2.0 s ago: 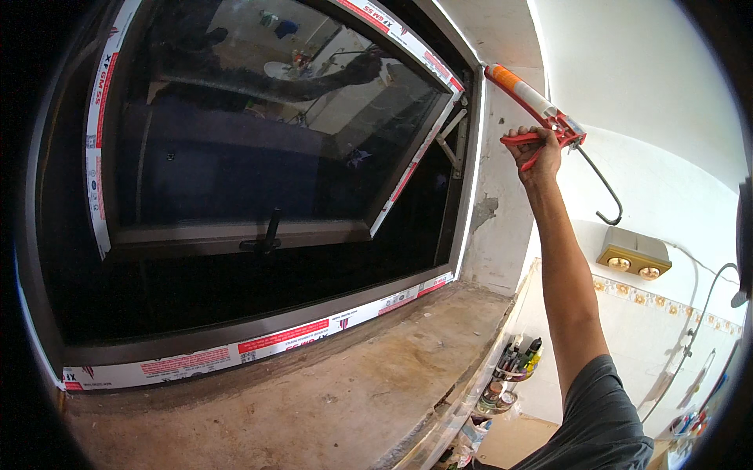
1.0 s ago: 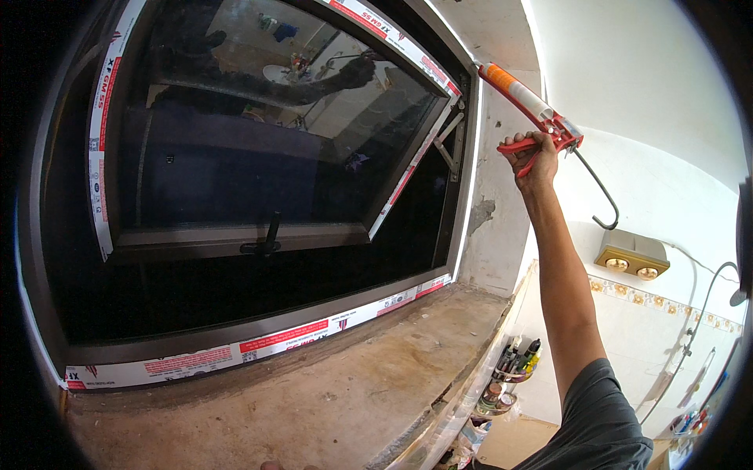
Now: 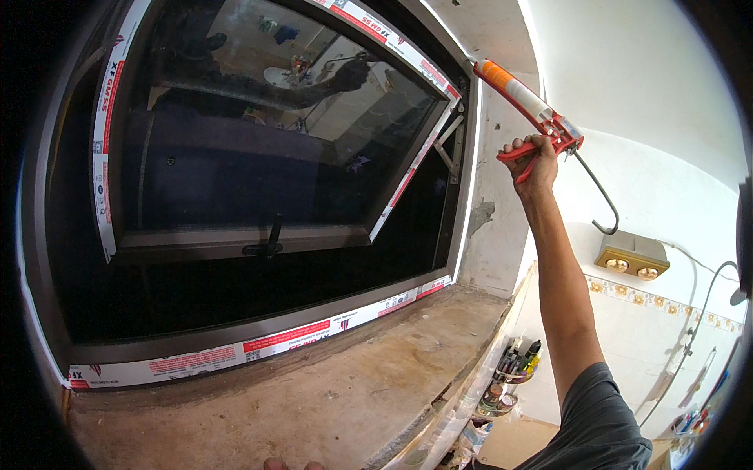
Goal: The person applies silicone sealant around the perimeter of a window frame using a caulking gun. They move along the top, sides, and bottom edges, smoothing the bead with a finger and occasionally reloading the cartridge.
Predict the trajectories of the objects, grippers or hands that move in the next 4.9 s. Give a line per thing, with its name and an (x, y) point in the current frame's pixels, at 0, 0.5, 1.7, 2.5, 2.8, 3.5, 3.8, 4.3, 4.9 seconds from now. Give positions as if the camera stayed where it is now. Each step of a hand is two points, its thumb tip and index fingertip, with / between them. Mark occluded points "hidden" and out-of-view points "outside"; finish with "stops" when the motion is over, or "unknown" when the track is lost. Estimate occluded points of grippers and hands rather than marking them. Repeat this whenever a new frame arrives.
red caulking gun with orange and white sealant cartridge: (533, 106) (533, 106) (533, 100) (530, 93) (528, 90) (526, 83) (526, 81) (523, 72) (672, 170)
right hand: (535, 137)/(528, 139) (534, 138)/(527, 141) (531, 135)/(526, 137) (527, 130)/(522, 134) (527, 127)/(521, 131) (524, 124)/(518, 127) (524, 124)/(517, 126) (519, 117)/(512, 121) (642, 214)/(609, 156)

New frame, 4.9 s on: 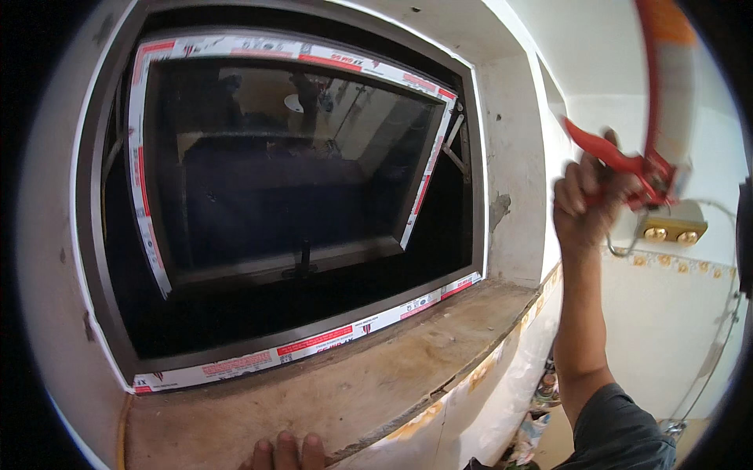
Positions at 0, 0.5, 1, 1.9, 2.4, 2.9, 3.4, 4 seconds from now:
red caulking gun with orange and white sealant cartridge: (667, 123) (644, 343) (623, 383) (567, 375) (509, 373) (523, 345) (529, 335) (543, 300)
left hand: outside/(309, 438) (320, 462)/(267, 436) (289, 445)/(257, 433) (282, 441)/(259, 428) (565, 359)/(529, 349) (564, 311)/(521, 319) (567, 310)/(536, 307) (568, 265)/(532, 265)
right hand: (641, 182)/(596, 125) (622, 386)/(624, 374) (608, 420)/(601, 408) (572, 411)/(554, 408) (543, 411)/(514, 410) (542, 399)/(507, 391) (549, 385)/(509, 385) (580, 358)/(528, 352)

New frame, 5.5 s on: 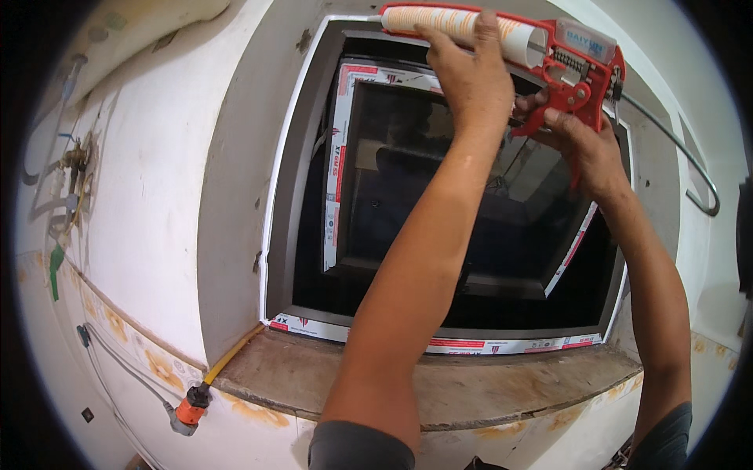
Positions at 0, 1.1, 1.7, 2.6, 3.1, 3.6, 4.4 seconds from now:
red caulking gun with orange and white sealant cartridge: (512, 38) (440, 4) (433, 6) (432, 4) (439, 7) (456, 13) (482, 24)
left hand: (486, 12)/(446, 26) (437, 4)/(389, 8) (429, 6)/(387, 12) unknown
right hand: (553, 108)/(535, 95) (471, 43)/(463, 40) (464, 45)/(456, 42) (462, 39)/(454, 43) (471, 42)/(467, 50) (493, 47)/(490, 49) (526, 62)/(519, 72)

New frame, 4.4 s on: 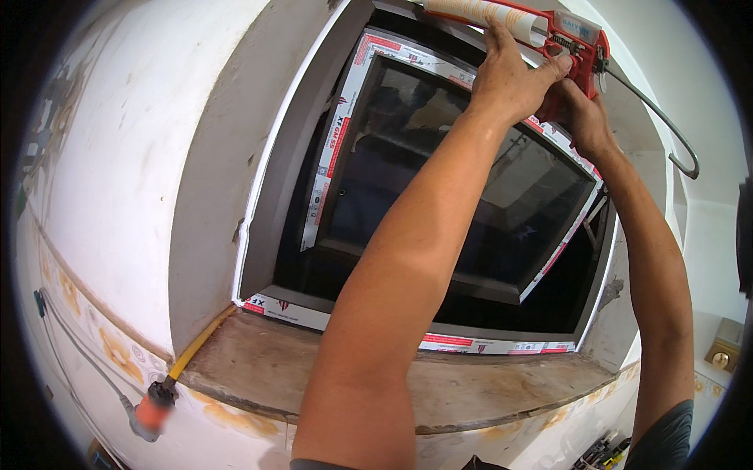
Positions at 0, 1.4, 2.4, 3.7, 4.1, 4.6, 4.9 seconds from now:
red caulking gun with orange and white sealant cartridge: (525, 26) (576, 65) (595, 88) (618, 112) (626, 120) (631, 127) (634, 131)
left hand: (567, 70)/(484, 20) (617, 122)/(539, 64) (633, 142)/(563, 81) (649, 169)/(588, 107) (654, 176)/(599, 114) (660, 184)/(606, 119) (663, 188)/(608, 124)
right hand: (559, 72)/(547, 79) (602, 106)/(589, 121) (615, 130)/(600, 120) (637, 149)/(622, 150) (642, 158)/(629, 164) (645, 165)/(634, 168) (650, 170)/(638, 172)

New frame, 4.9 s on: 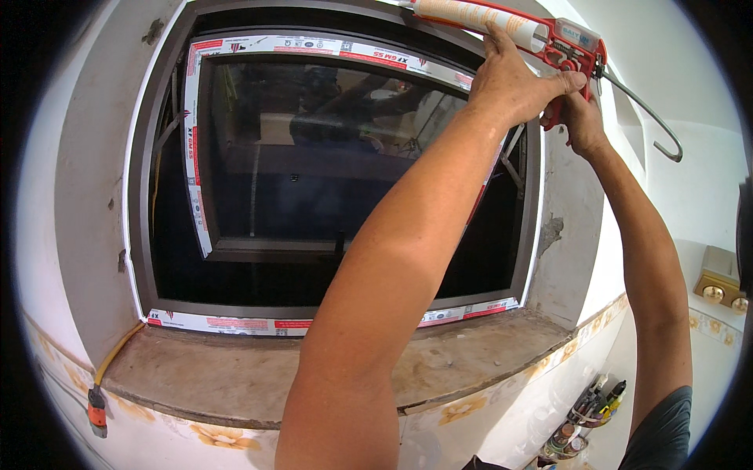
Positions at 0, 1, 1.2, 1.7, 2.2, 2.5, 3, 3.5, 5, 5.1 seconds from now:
red caulking gun with orange and white sealant cartridge: (525, 33) (540, 45) (547, 48) (558, 58) (569, 68) (575, 73) (583, 81) (590, 87) (592, 98) (591, 100)
left hand: (580, 93)/(489, 34) (591, 106)/(506, 44) (598, 110)/(514, 47) (605, 118)/(527, 55) (615, 126)/(540, 65) (617, 130)/(546, 68) (625, 133)/(554, 73) (628, 141)/(560, 81) (628, 139)/(562, 86) (629, 135)/(567, 92)
right hand: (561, 76)/(548, 84) (573, 86)/(557, 91) (578, 88)/(563, 96) (588, 95)/(574, 108) (594, 106)/(584, 115) (598, 110)/(590, 120) (605, 117)/(598, 128) (608, 124)/(604, 137) (603, 132)/(585, 132) (603, 132)/(585, 132)

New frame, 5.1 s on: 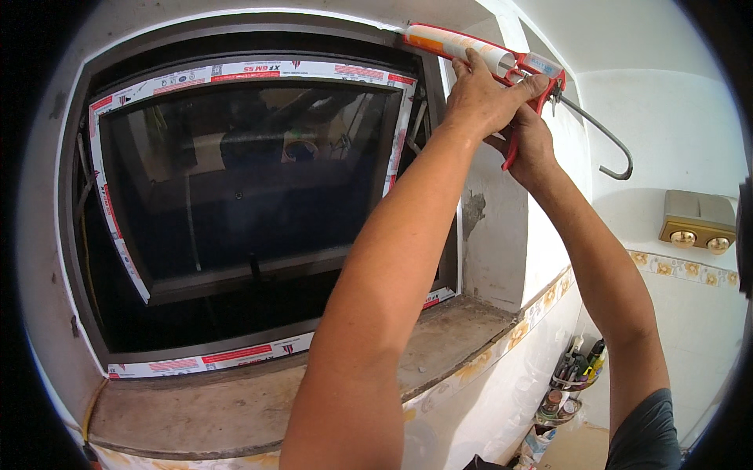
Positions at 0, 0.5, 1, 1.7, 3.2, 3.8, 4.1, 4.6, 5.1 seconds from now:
red caulking gun with orange and white sealant cartridge: (495, 59) (570, 198) (574, 394) outside hidden hidden hidden hidden hidden
left hand: (546, 88)/(468, 56) (589, 151)/(579, 160) (602, 375)/(578, 365) outside/(442, 450) outside/(144, 428) outside/(141, 449) outside/(141, 453) outside outside/(129, 453)
right hand: (513, 91)/(494, 95) (591, 278)/(563, 268) (561, 439)/(537, 439) (463, 446)/(468, 432) (241, 415)/(243, 411) (229, 453)/(223, 432) (206, 469)/(177, 433) outside/(157, 435) outside/(172, 432)

